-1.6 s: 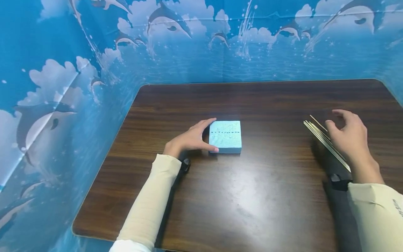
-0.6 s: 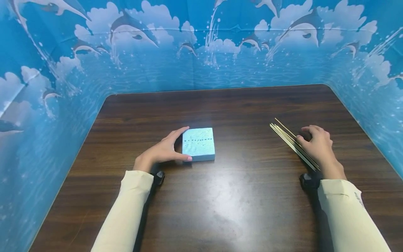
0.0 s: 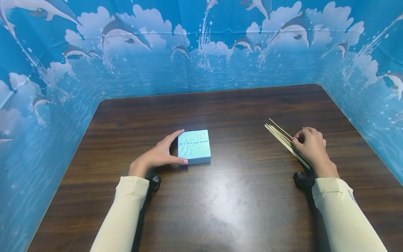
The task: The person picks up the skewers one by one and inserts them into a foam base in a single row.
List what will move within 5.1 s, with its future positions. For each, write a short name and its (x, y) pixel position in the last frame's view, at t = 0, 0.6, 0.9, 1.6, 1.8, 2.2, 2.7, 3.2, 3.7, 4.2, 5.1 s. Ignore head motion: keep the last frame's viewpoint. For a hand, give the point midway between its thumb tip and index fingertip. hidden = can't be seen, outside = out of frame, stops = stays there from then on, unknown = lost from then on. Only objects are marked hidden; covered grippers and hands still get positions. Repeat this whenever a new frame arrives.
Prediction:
thin wooden skewer: (291, 137) (292, 137) (293, 134) (263, 108) (239, 106) (197, 111) (179, 119) (175, 124) (178, 126) stops
right hand: (291, 140) (292, 142) (293, 138) (261, 118) (237, 117) (195, 122) (177, 129) (174, 133) (176, 137) (180, 136) (278, 124)

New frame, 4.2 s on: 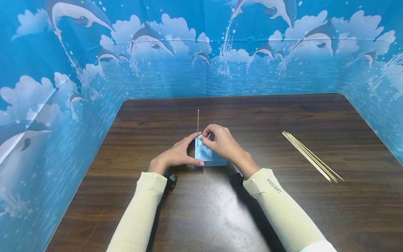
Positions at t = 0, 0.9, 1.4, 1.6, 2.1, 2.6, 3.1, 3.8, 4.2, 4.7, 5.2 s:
thin wooden skewer: hidden hidden hidden hidden hidden (313, 151) (295, 131) (225, 120) (207, 121) (202, 125) (201, 128)
right hand: (199, 138) (298, 131) (312, 144) (310, 147) (310, 151) (312, 154) (295, 136) (225, 127) (205, 125) (200, 132) (199, 135)

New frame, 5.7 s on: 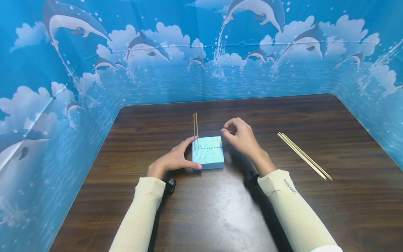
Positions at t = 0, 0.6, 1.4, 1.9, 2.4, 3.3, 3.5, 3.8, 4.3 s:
thin wooden skewer: hidden hidden hidden (302, 150) (295, 130) (207, 120) (204, 124) (203, 124) (202, 131)
right hand: (220, 130) (287, 130) (302, 150) (302, 154) (291, 134) (204, 124) (202, 127) (201, 129) (200, 138)

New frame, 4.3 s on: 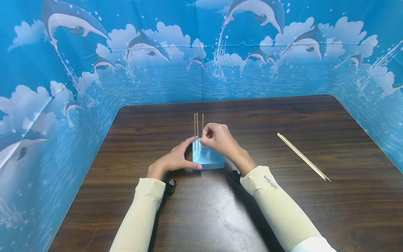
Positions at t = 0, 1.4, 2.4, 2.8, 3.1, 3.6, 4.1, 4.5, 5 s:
thin wooden skewer: hidden hidden (299, 148) (284, 133) (252, 120) (210, 123) (206, 124) (206, 128) (204, 131)
right hand: (200, 139) (294, 143) (296, 152) (280, 132) (251, 120) (210, 124) (206, 126) (205, 132) (204, 135)

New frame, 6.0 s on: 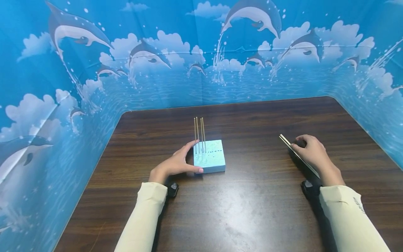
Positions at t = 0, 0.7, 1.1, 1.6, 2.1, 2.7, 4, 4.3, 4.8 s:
thin wooden skewer: hidden hidden (298, 152) (281, 135) (232, 125) (209, 127) (208, 133) stops
right hand: (289, 142) (292, 153) (294, 153) (275, 133) (231, 125) (208, 129) (253, 141) (277, 139) (291, 148)

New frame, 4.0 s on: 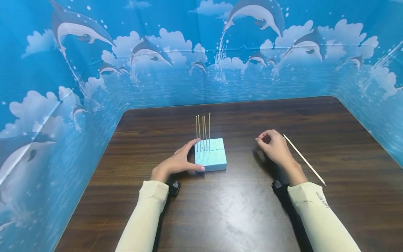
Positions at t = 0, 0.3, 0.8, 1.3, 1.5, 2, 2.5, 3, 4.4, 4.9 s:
thin wooden skewer: hidden hidden hidden (300, 155) (300, 155) (301, 153) (276, 135) (228, 125) (214, 133) (213, 133)
right hand: (254, 140) (278, 138) (293, 147) (293, 153) (293, 154) (295, 153) (271, 128) (228, 123) (213, 135) (222, 132)

